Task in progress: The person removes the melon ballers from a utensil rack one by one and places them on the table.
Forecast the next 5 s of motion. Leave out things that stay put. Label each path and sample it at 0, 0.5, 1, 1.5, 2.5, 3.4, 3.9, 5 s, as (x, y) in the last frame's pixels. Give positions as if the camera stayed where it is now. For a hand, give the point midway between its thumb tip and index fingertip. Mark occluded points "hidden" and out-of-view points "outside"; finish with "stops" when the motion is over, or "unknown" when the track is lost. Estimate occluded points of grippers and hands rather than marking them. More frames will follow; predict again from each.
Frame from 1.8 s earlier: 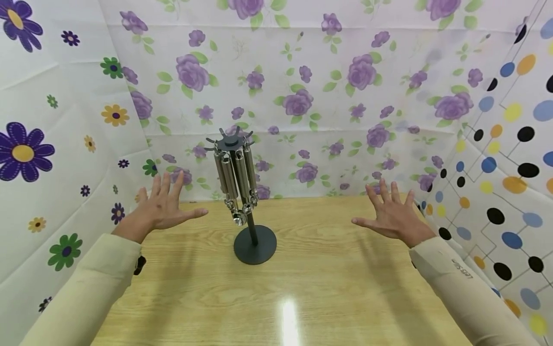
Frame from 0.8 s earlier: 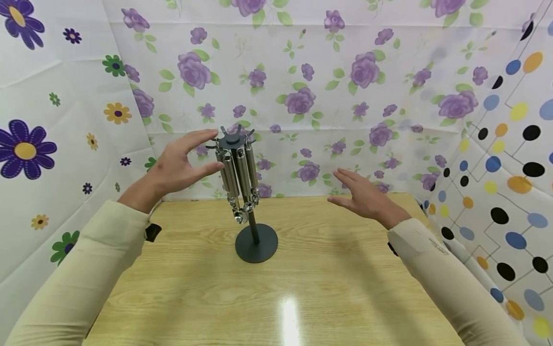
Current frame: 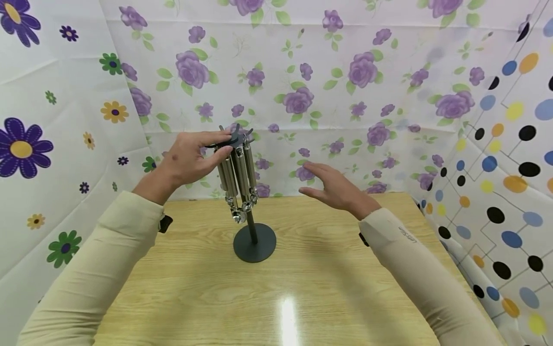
steel melon baller: hidden hidden hidden (247, 167) (255, 163) (271, 183) (277, 194) (287, 225)
right hand: (297, 177) (273, 167) (255, 156) (247, 154) (255, 152) (269, 176) (275, 186) (285, 212)

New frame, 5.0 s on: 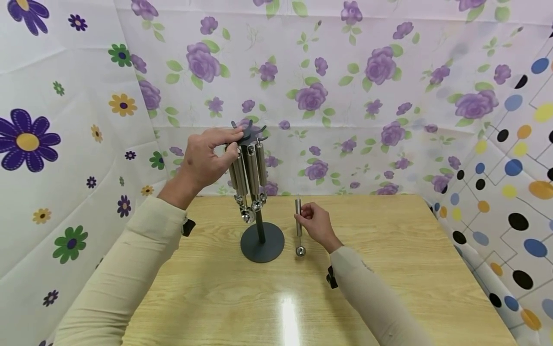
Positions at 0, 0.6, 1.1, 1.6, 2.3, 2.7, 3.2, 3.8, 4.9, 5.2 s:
steel melon baller: (299, 226) (302, 239) stops
steel melon baller: hidden hidden hidden hidden hidden hidden (262, 173) (264, 175) (292, 175) (299, 182)
left hand: (237, 138) (238, 138) (237, 138) (237, 138) (244, 138) (245, 137) stops
right hand: (294, 212) (297, 224) (297, 230) (296, 231) (298, 224) (294, 199) (264, 173) (258, 174) (286, 184) (293, 191)

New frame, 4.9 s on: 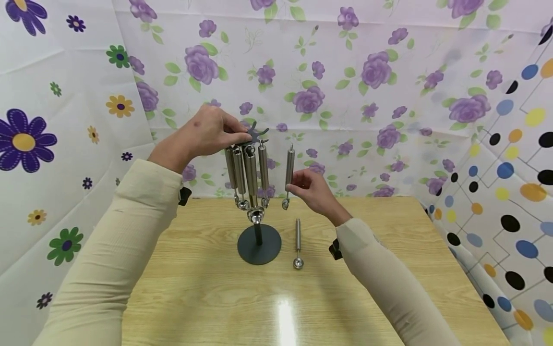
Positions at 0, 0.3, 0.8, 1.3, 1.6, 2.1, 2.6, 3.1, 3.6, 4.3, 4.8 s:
steel melon baller: (289, 177) (296, 184) (305, 194) (309, 203) (311, 207) (313, 211) (314, 216) (317, 222) (316, 231) (316, 240) (316, 242)
right hand: (284, 185) (290, 192) (300, 200) (304, 206) (306, 210) (308, 214) (310, 219) (312, 224) (311, 231) (311, 238) (311, 241)

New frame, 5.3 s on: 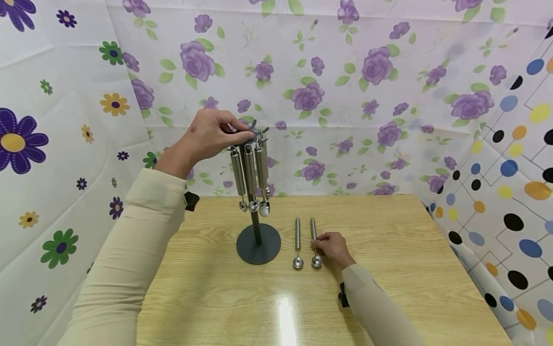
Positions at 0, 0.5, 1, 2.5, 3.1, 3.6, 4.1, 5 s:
steel melon baller: hidden hidden hidden hidden hidden (263, 170) (266, 165) (294, 178)
right hand: (310, 240) (308, 241) (309, 243) (293, 186) (272, 171) (259, 164) (260, 162) (289, 178)

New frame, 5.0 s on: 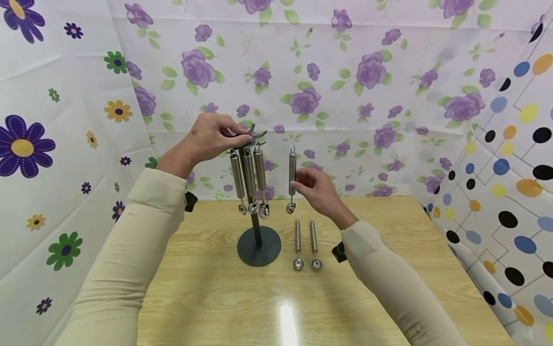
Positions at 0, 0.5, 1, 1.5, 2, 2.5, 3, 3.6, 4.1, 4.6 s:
steel melon baller: (292, 180) (304, 193) (313, 206) (318, 215) (324, 225) (328, 232) (331, 238) (330, 241) stops
right hand: (287, 180) (299, 195) (307, 205) (313, 214) (319, 223) (323, 229) (326, 234) (325, 235) stops

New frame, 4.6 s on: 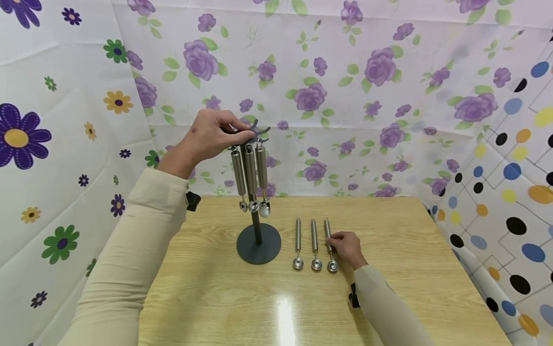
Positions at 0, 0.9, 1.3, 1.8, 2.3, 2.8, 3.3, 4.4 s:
steel melon baller: (329, 245) (329, 246) (331, 249) (334, 264) stops
right hand: (324, 238) (323, 239) (325, 239) (324, 225) (306, 206) (289, 184) (280, 175) (260, 171)

